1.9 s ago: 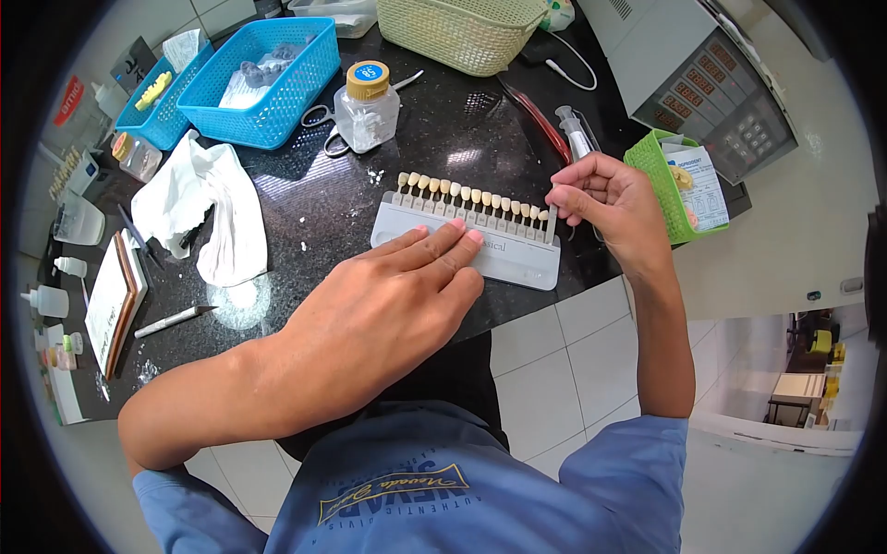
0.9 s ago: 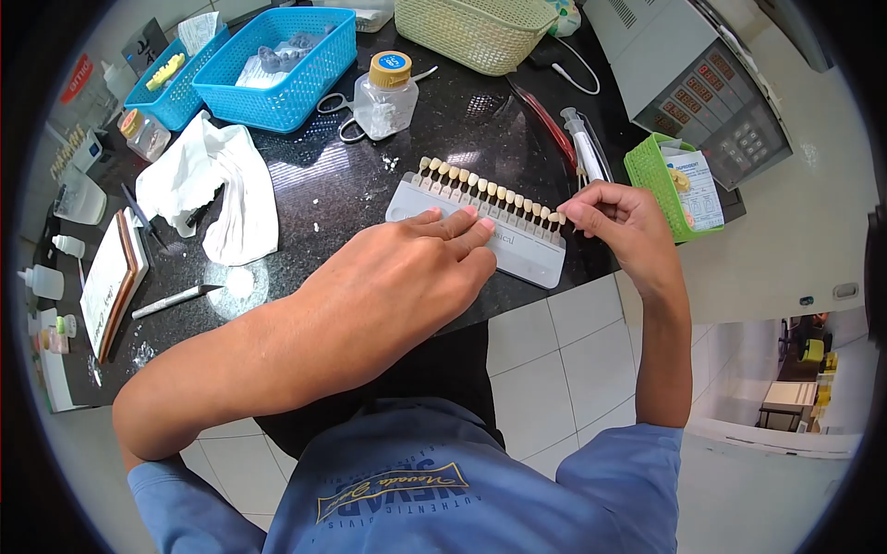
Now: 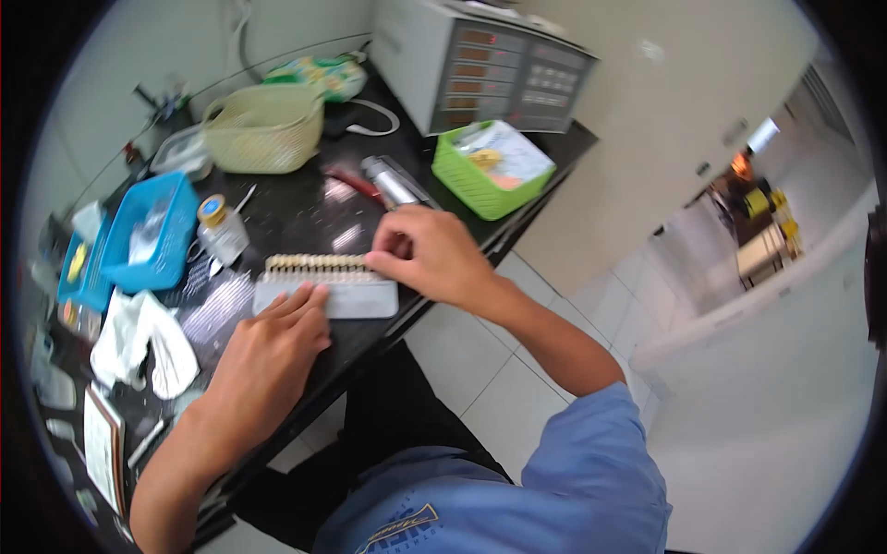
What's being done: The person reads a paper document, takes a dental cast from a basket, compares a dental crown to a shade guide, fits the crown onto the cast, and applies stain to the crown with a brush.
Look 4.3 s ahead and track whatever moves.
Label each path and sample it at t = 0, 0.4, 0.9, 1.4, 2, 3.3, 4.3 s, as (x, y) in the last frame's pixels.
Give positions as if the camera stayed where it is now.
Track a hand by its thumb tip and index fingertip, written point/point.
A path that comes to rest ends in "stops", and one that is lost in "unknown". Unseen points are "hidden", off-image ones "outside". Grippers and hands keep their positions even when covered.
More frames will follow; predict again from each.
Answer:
tooth shade guide holder: (327, 288) (331, 287) (331, 280) (321, 282) (320, 285) (324, 279) (272, 262)
left hand: (318, 341)/(315, 326) (319, 344)/(325, 315) (314, 342)/(331, 299) (313, 339)/(305, 328) (311, 337)/(310, 311) (311, 335)/(302, 323) (130, 347)/(134, 339)
right hand: (373, 262)/(388, 251) (381, 265)/(392, 256) (380, 251)/(385, 245) (373, 253)/(379, 242) (372, 250)/(377, 242) (370, 315)/(376, 242) (265, 289)/(260, 243)

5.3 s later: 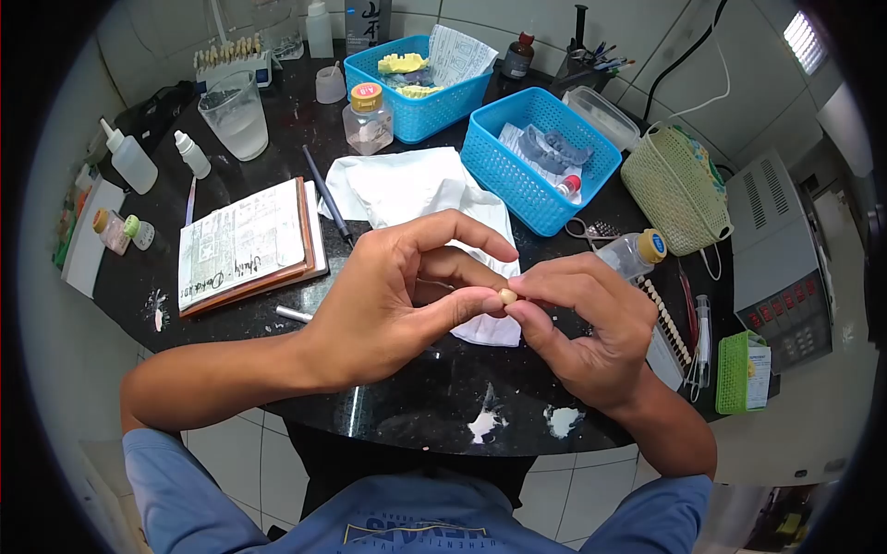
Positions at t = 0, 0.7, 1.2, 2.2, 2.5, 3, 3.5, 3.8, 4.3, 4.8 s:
left hand: (490, 300)/(501, 254) (493, 303)/(498, 262) (493, 304)/(497, 265) (498, 330)/(497, 316) (497, 328)/(497, 303) (482, 320)/(502, 292) (474, 297)/(486, 284) (484, 320)/(495, 296) (476, 302)/(485, 267) (479, 289)/(495, 274)
right hand: (514, 301)/(525, 284) (516, 302)/(519, 286) (511, 309)/(517, 286) (515, 317)/(518, 307) (508, 321)/(523, 308) (518, 311)/(530, 308) (509, 298)/(527, 282) (495, 326)/(504, 294) (500, 308)/(499, 284) (631, 315)/(635, 302)

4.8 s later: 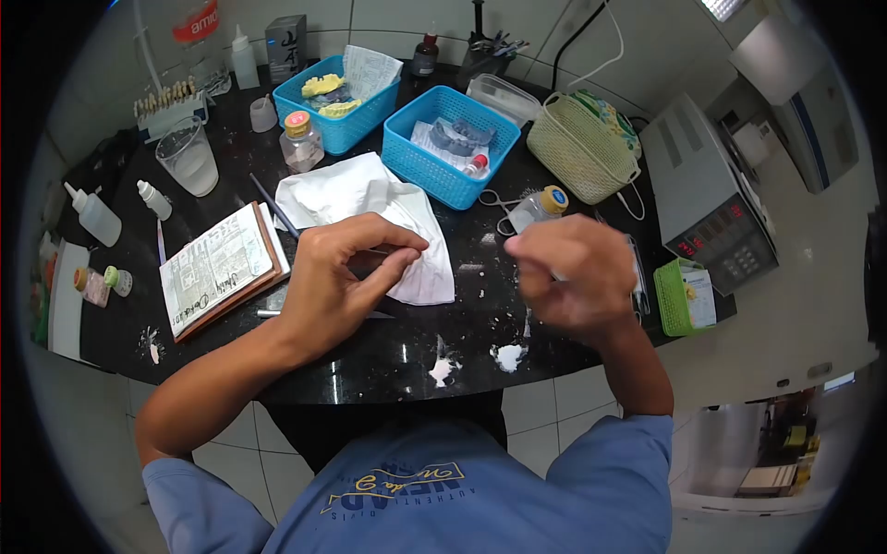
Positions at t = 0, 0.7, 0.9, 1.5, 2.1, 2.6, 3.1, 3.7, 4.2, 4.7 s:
small dental crown: hidden hidden hidden hidden (270, 402) (176, 433) (139, 442) (140, 400) (141, 426) hidden
metal locking forceps: (631, 300) (631, 300) (624, 308) (648, 353) (387, 452) (350, 474) (342, 428) hidden hidden (373, 400)
left hand: (409, 258)/(419, 244) (377, 336)/(373, 326) (362, 344)/(354, 326) (349, 352)/(357, 338) (243, 407)/(291, 397) (216, 460)/(245, 442) (135, 447)/(140, 436) (135, 406)/(134, 398) (143, 432)/(138, 424) (210, 425)/(208, 419)
right hand: (525, 253)/(517, 241) (636, 286)/(643, 287) (629, 289)/(637, 291) (632, 369)/(630, 347) (392, 460)/(377, 430) (357, 486)/(333, 458) (363, 445)/(372, 433) (346, 389)/(356, 384) (357, 406)/(364, 400) (381, 416)/(382, 406)

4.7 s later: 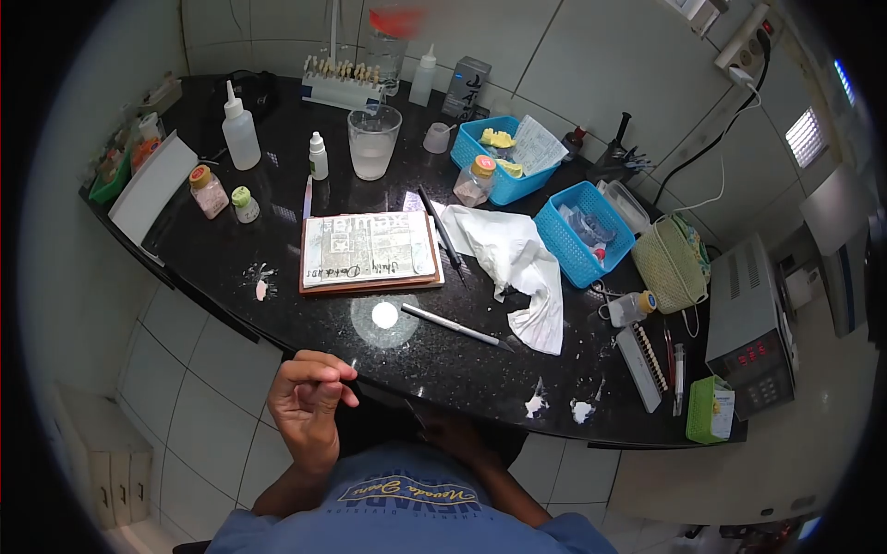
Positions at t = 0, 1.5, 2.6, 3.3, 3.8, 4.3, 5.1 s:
small dental crown: hidden (437, 354) (466, 347) hidden hidden hidden hidden
metal locking forceps: (420, 420) (564, 381) (571, 322) stops
left hand: (336, 380)/(332, 374) (434, 357)/(431, 333) (460, 355)/(445, 311) (498, 383)/(500, 341) (456, 349)/(464, 346) (342, 284)/(348, 272) (356, 293)/(361, 287)
right hand: (422, 436)/(424, 428) (539, 405)/(566, 354) (567, 346)/(581, 325) (513, 383)/(506, 362) (573, 362)/(575, 350) (719, 334)/(717, 329) (558, 123)/(558, 120)

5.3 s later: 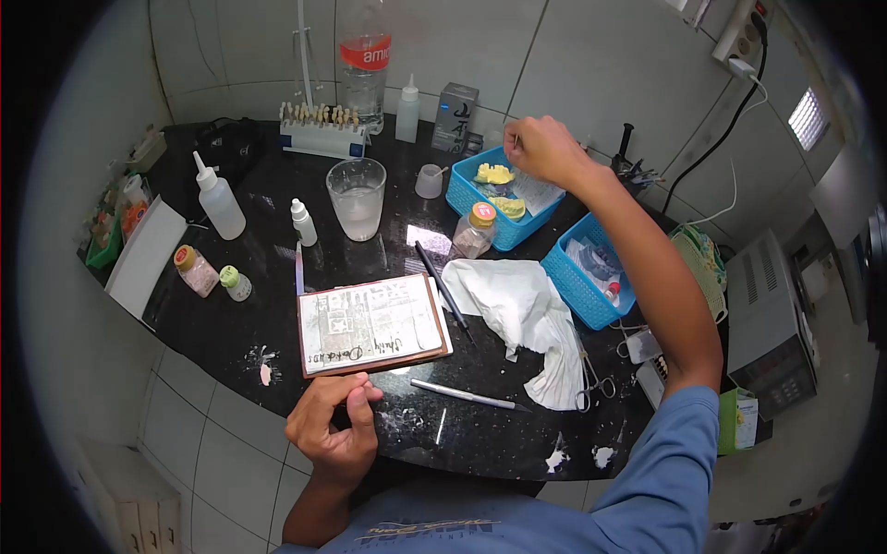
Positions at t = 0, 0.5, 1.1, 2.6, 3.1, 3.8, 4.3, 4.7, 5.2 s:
small dental crown: hidden hidden hidden hidden hidden (546, 427) (548, 442) (544, 446) (537, 451)
yellow dental cast: (493, 175) (492, 175) (539, 300) (532, 408) (534, 412) (532, 418) (540, 428) (537, 435) (534, 439)
left hand: (353, 384)/(360, 377) (358, 383)/(365, 382) (467, 402)/(476, 341) (545, 442)/(529, 372) (546, 452)/(530, 376) (543, 462)/(522, 379) (534, 455)/(535, 404) (540, 463)/(544, 414) (530, 460)/(540, 420)
right hand: (518, 152)/(512, 150) (506, 168)/(511, 162) (568, 291)/(574, 287) (556, 419)/(548, 412) (556, 422)/(550, 417) (567, 424)/(563, 402) (552, 446)/(558, 401) (544, 450)/(558, 409) (545, 452)/(558, 420)

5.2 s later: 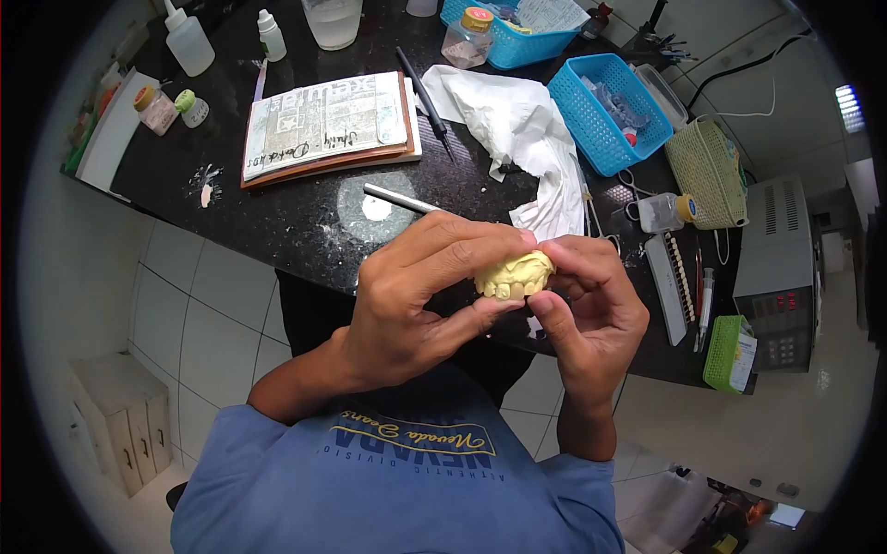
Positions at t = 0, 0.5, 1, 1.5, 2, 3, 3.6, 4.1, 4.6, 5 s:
small dental crown: (517, 291) (515, 294) (512, 288) (511, 260) (503, 254) (498, 266) (493, 286) stops
yellow dental cast: (514, 274) (514, 278) (504, 280) (499, 278) (498, 275) (489, 264) (488, 271) stops
left hand: (507, 306)/(525, 240) (507, 300)/(518, 240) (506, 294)/(513, 241) (495, 306)/(506, 238) (493, 305)/(505, 246) (496, 301)/(493, 226) (488, 297)/(491, 242) (480, 292)/(489, 243) (479, 289)/(488, 242) (485, 295)/(489, 243)
right hand: (528, 297)/(551, 248) (532, 298)/(551, 254) (523, 301)/(541, 260) (533, 276)/(537, 259) (535, 266)/(534, 257) (515, 284)/(534, 253) (512, 291)/(530, 249) (506, 306)/(529, 262) (488, 332)/(502, 302) (506, 290)/(536, 264)

